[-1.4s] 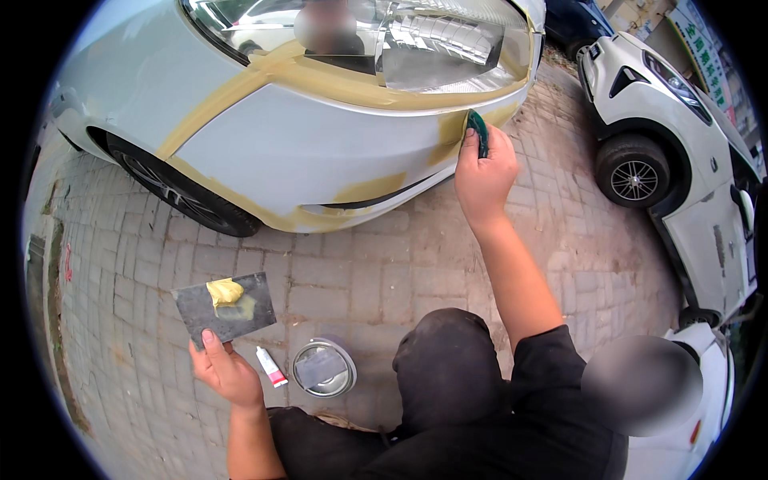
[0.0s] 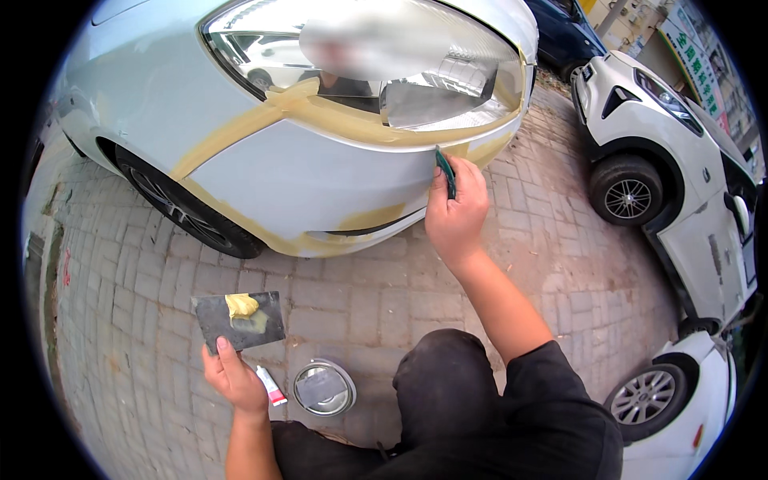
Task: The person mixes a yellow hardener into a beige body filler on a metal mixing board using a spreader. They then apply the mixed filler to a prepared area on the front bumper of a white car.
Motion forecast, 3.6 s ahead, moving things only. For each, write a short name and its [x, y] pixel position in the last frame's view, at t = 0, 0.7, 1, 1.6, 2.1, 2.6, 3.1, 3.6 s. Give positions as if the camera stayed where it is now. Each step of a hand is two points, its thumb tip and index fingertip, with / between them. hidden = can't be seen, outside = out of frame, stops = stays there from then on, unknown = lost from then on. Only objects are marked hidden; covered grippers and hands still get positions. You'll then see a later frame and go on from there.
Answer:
metal mixing board with yellow filler: [239, 322] [250, 324] [257, 331] [207, 326] [227, 322] [226, 321] [222, 322] [218, 322]
teal plastic spreader: [445, 172] [292, 328] [288, 329] [435, 198] [439, 170] [437, 170] [470, 170] [487, 173]
left hand: [219, 343]/[227, 329] [233, 349]/[243, 335] [244, 360]/[251, 345] [178, 351]/[184, 330] [195, 341]/[203, 323] [195, 338]/[203, 320] [191, 340]/[199, 321] [187, 341]/[195, 324]
right hand: [444, 169]/[447, 158] [310, 334]/[288, 318] [306, 343]/[283, 325] [430, 196]/[428, 186] [438, 167]/[440, 160] [433, 170]/[436, 157] [468, 168]/[469, 160] [485, 167]/[484, 162]

